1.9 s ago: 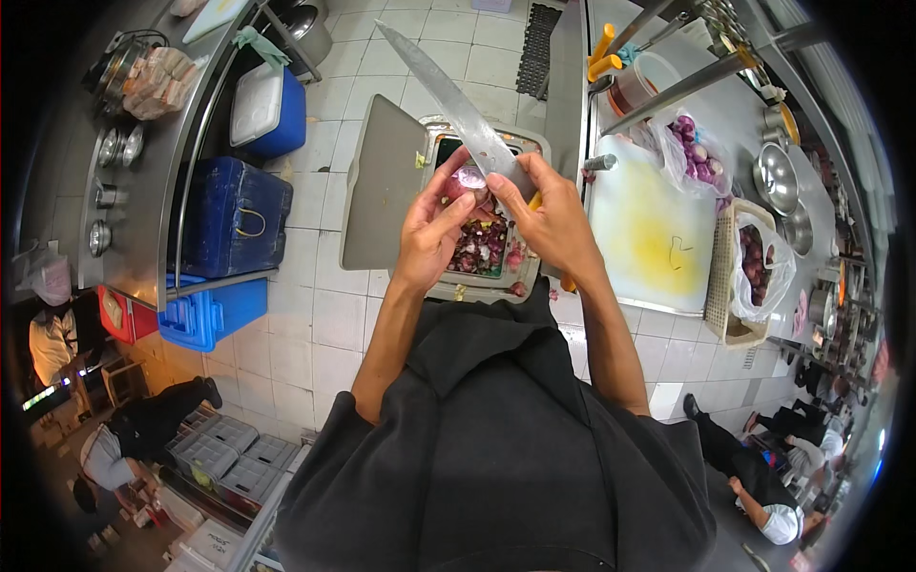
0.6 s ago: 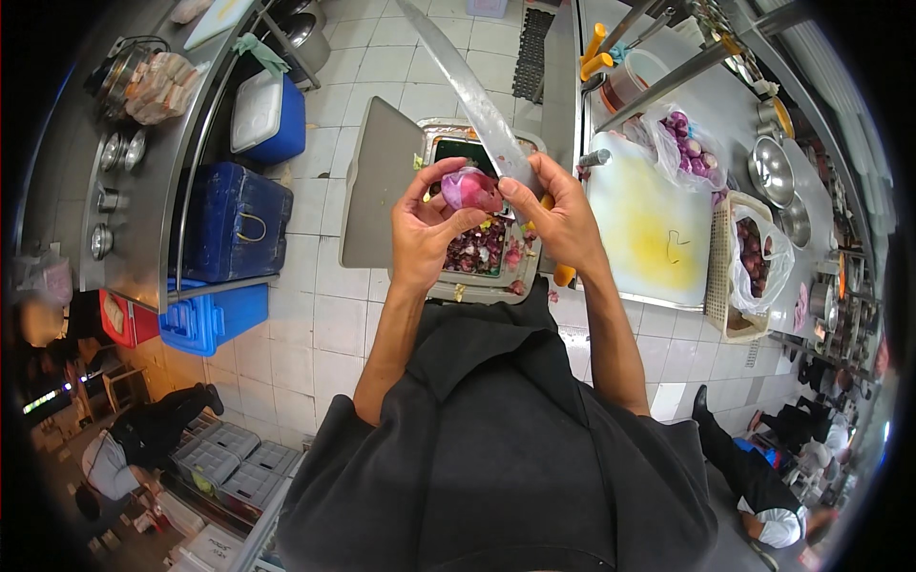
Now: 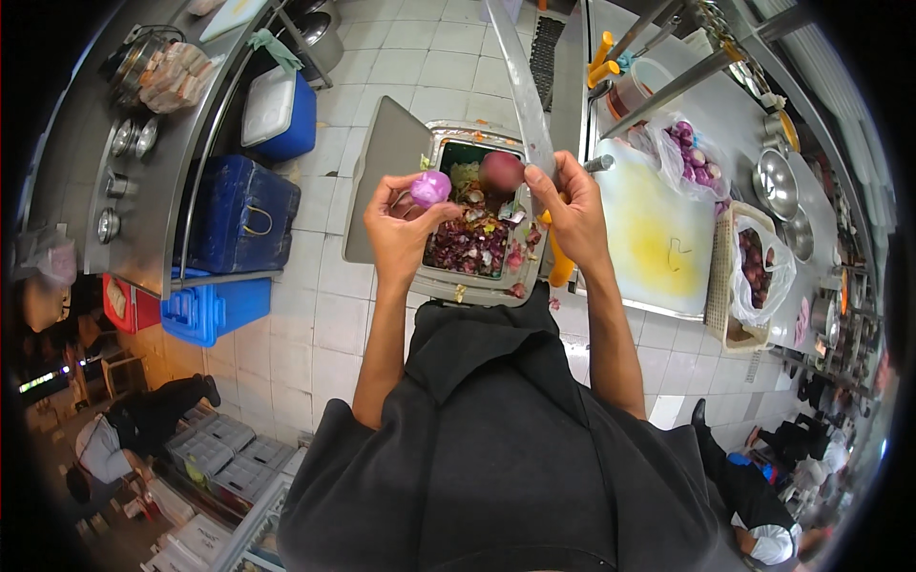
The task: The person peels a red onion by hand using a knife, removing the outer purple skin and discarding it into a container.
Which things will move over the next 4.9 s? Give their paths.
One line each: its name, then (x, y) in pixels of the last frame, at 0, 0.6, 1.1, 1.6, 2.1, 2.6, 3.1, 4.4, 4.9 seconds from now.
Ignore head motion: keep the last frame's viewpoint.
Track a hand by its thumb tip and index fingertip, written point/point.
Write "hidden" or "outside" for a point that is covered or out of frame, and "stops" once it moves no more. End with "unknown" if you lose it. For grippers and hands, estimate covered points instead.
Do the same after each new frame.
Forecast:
large knife with yellow handle: (537, 140) (525, 217) (620, 230) (687, 238) (687, 238) (687, 238) (680, 241) (635, 237) (608, 228)
red onion: (431, 187) (540, 170) (700, 152) hidden hidden hidden hidden hidden hidden
red onion: hidden hidden hidden hidden hidden hidden hidden (523, 177) (512, 212)
clear plastic bag of peeled onions: (691, 157) (691, 157) (691, 157) (689, 156) (684, 150) (699, 143) (713, 150) stops
left hand: (456, 200)/(426, 173) (552, 181)/(539, 152) (704, 167)/(708, 146) (668, 136)/(652, 111) (666, 103)/(660, 92) (645, 93)/(633, 87) (725, 147)/(723, 121) (525, 149)/(537, 150) (515, 182)/(524, 194)
right hand: (526, 171)/(527, 175) (493, 228)/(505, 197) (580, 230)/(584, 230) (650, 218)/(659, 212) (715, 143)/(721, 137) (749, 157)/(750, 149) (643, 226)/(651, 215) (606, 236)/(601, 240) (540, 231)/(556, 200)

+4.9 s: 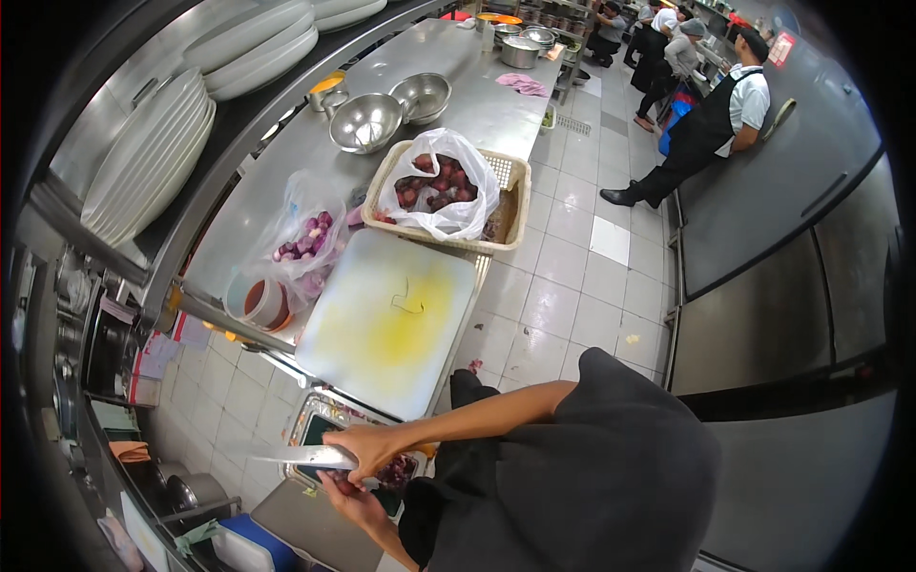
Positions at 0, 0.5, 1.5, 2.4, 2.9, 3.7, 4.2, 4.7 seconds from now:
large knife with yellow handle: (338, 456) (299, 504) (278, 510) (284, 485) (272, 502) (310, 515) (312, 501) (291, 505)
red onion: (342, 479) (326, 503) (318, 489) (300, 485) (289, 498) (325, 519) stops
left hand: (317, 474)/(329, 464) (311, 506)/(319, 492) (300, 493)/(301, 478) (279, 476)/(297, 485) (276, 489)/(280, 479) (302, 518)/(304, 501) (329, 510)/(318, 513) (303, 530)/(316, 509)
right hand: (349, 485)/(331, 452) (327, 510)/(311, 470) (319, 507)/(316, 457) (306, 496)/(313, 456) (291, 504)/(299, 483) (324, 518)/(322, 489) (321, 495)/(336, 475) (320, 508)/(320, 469)

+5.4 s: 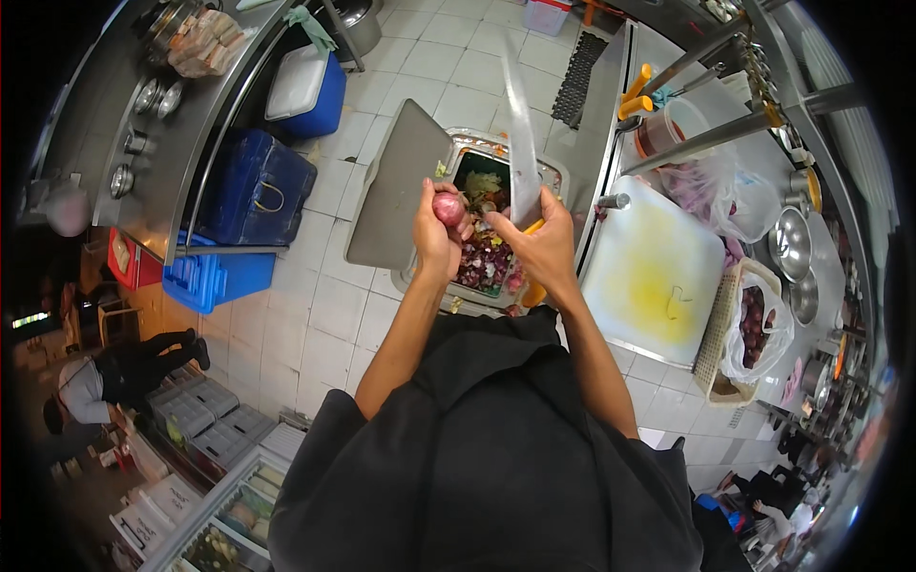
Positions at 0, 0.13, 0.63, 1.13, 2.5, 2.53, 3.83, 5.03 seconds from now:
large knife with yellow handle: (525, 179) (515, 185) (487, 189) (496, 182) (496, 150) (495, 149) (516, 156) (517, 158)
red onion: (448, 207) (445, 207) (461, 209) (471, 201) (485, 183) (484, 181) (476, 188) (483, 200)
left hand: (423, 177)/(450, 190) (426, 176)/(452, 190) (444, 190)/(467, 190) (457, 176)/(480, 177) (470, 174)/(482, 160) (468, 173)/(479, 159) (461, 194)/(477, 172) (480, 207)/(487, 176)
right hand: (494, 207)/(517, 200) (482, 218)/(519, 207) (458, 227)/(517, 207) (471, 218)/(527, 205) (502, 177)/(532, 179) (500, 180)/(531, 179) (510, 180)/(522, 185) (511, 176)/(525, 187)

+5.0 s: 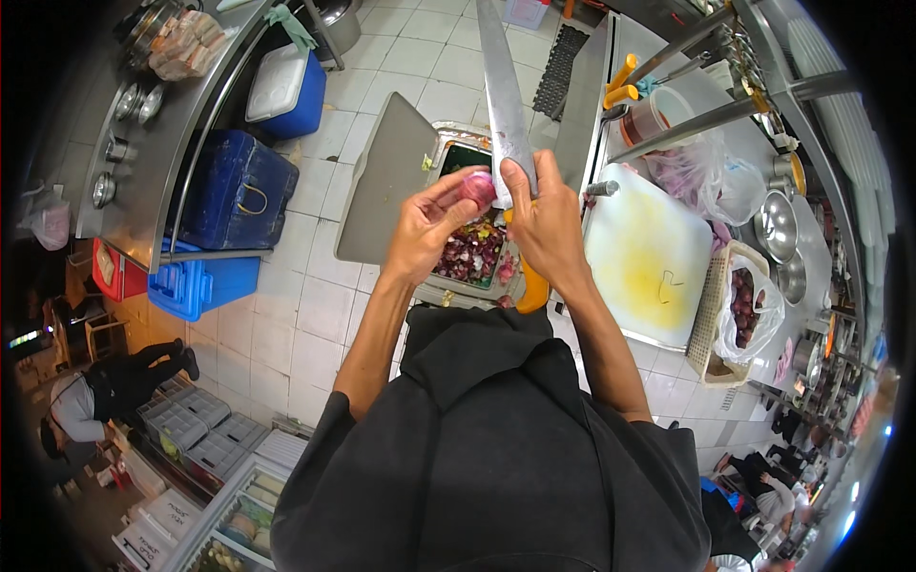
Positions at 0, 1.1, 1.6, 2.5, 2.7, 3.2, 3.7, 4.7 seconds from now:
large knife with yellow handle: (511, 146) (512, 159) (511, 161) (503, 168) (512, 164) (514, 164) (494, 165) (517, 180)
red onion: (477, 189) (476, 187) (481, 191) (478, 194) (471, 187) (475, 194) (466, 183) (435, 181)
left hand: (474, 196)/(479, 165) (467, 201)/(478, 159) (483, 210)/(474, 160) (486, 213)/(470, 164) (477, 199)/(463, 158) (483, 216)/(466, 161) (473, 197)/(462, 154) (428, 185)/(428, 157)
right hand: (506, 163)/(519, 175) (488, 199)/(510, 180) (502, 202)/(524, 194) (504, 213)/(528, 213) (509, 220)/(528, 208) (496, 206)/(526, 195) (498, 204)/(518, 201) (500, 226)/(530, 218)

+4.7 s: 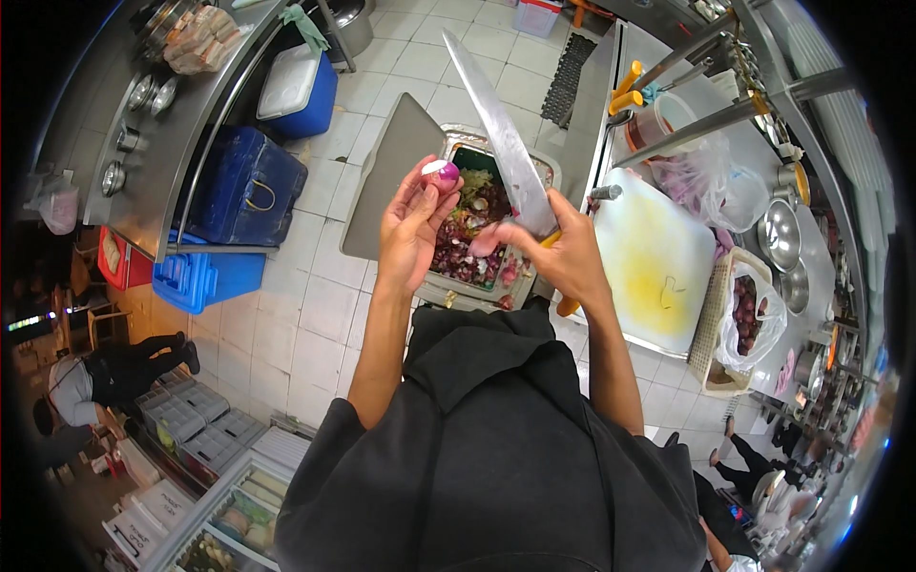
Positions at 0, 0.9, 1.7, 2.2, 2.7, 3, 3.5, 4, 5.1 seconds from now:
large knife with yellow handle: (521, 177) (492, 173) (506, 164) (480, 172) (479, 169) (485, 166) (501, 160) (487, 170) (493, 157)
red onion: (441, 177) (459, 192) (455, 197) (464, 206) (464, 204) (465, 200) (464, 191) (457, 188) (464, 191)
left hand: (434, 181)/(435, 155) (471, 206)/(447, 165) (456, 207)/(446, 168) (461, 217)/(461, 171) (458, 212)/(460, 172) (469, 210)/(463, 165) (470, 200)/(460, 156) (464, 200)/(458, 162) (455, 202)/(456, 163)
right hand: (503, 221)/(533, 216) (487, 208)/(502, 204) (503, 191)/(509, 199) (489, 192)/(500, 189) (489, 191)/(498, 189) (488, 191)/(504, 188) (497, 192)/(512, 182) (489, 200)/(508, 195) (496, 188)/(502, 187)

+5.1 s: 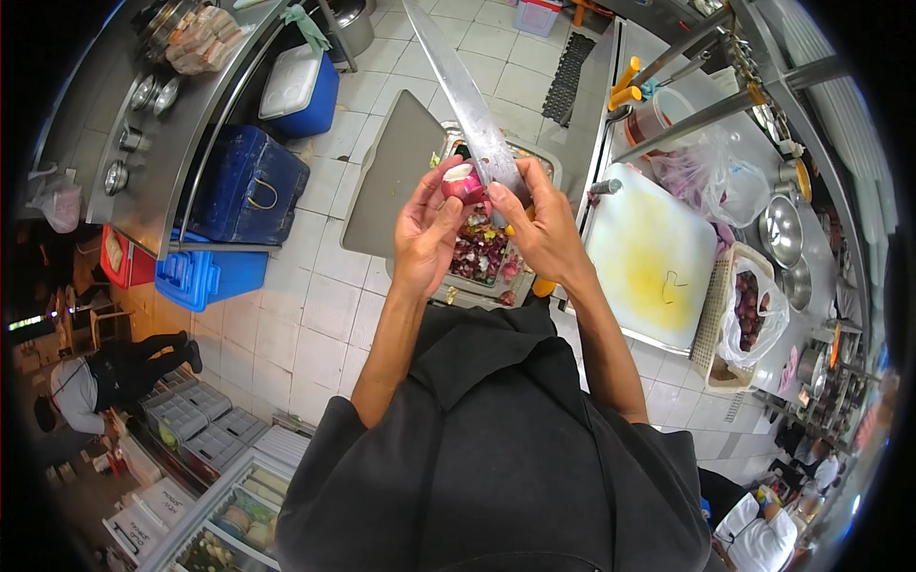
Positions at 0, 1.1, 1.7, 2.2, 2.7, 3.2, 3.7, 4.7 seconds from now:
large knife with yellow handle: (491, 149) (489, 140) (510, 149) (505, 148) (532, 138) (484, 161) (497, 175) (461, 190)
red onion: (462, 183) (453, 184) (471, 188) (476, 190) (459, 192) (437, 213) (444, 225) (460, 236)
left hand: (453, 193)/(454, 156) (473, 202)/(447, 164) (486, 208)/(458, 166) (471, 201)/(467, 165) (432, 191)/(461, 183) (407, 183)/(457, 192) (397, 184)/(460, 214) (452, 212)/(448, 205)
right hand: (494, 178)/(500, 179) (482, 187)/(496, 166) (500, 170)/(507, 176) (499, 176)/(506, 182) (515, 161)/(528, 165) (495, 184)/(502, 184) (476, 202)/(502, 197) (476, 210)/(492, 206)

